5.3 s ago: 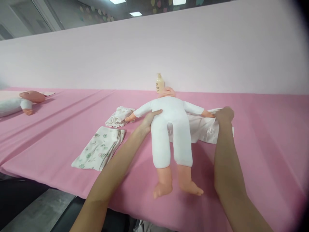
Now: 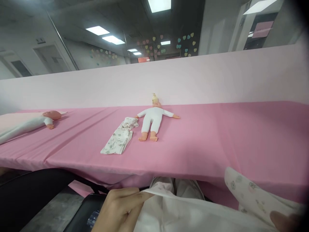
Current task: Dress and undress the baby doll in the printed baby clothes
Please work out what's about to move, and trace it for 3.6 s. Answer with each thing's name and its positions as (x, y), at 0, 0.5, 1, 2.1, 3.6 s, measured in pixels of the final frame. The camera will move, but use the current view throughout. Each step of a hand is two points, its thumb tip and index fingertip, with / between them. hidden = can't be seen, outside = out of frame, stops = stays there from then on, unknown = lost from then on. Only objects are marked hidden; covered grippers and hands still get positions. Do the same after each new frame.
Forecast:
white baby top with green print: (198, 216) (195, 209) (188, 183) (183, 231) (188, 187)
left hand: (145, 198)/(156, 208) (152, 196)/(158, 190) (149, 188)/(146, 170) (105, 215)/(111, 214) (162, 178)/(166, 177)

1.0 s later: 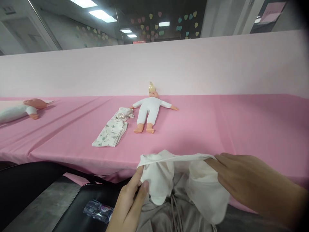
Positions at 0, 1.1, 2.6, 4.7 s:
white baby top with green print: (186, 177) outside (187, 187) (185, 210)
left hand: (144, 186)/(141, 166) outside/(98, 221) (159, 177)/(164, 175) (187, 213)/(179, 185)
right hand: (227, 171)/(213, 170) (242, 204)/(213, 181) unknown

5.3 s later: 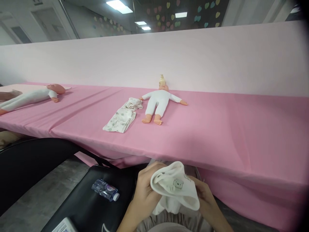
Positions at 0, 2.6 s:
white baby top with green print: (175, 187) (205, 182)
left hand: (169, 181)/(172, 180) (206, 201)/(208, 181)

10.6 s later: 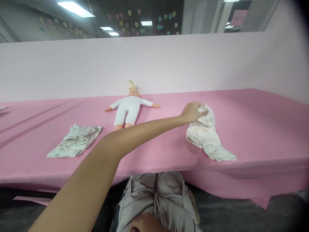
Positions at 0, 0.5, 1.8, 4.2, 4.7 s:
white baby top with orange print: (205, 122) (163, 87) (146, 117) (164, 125) (162, 125)
left hand: (208, 112)/(202, 112) (169, 50)/(165, 59) (137, 88)/(138, 86) (140, 108)/(142, 110) (149, 114)/(147, 114)
right hand: outside (158, 176)/(151, 176) (174, 90)/(165, 89) (176, 108)/(178, 110) (165, 111)/(167, 115)

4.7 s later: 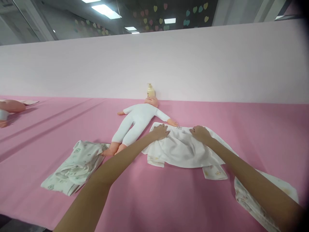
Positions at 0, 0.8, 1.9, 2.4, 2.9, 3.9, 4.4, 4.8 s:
baby doll with white cloth body: (141, 115) (141, 115) (140, 118) (137, 119) (151, 110) (188, 143) (181, 143) (182, 140)
white baby top with orange print: (186, 147) (186, 146) (182, 145) (152, 142) stops
left hand: (170, 131)/(167, 129) (169, 133)/(169, 124) (147, 116)/(148, 111) unknown
right hand: (191, 129)/(193, 134) (178, 126)/(176, 126) (168, 130)/(167, 131) (140, 117)/(141, 118) (160, 108)/(159, 109) (195, 146)/(195, 143) (178, 127)/(175, 124) (162, 130)/(157, 127)

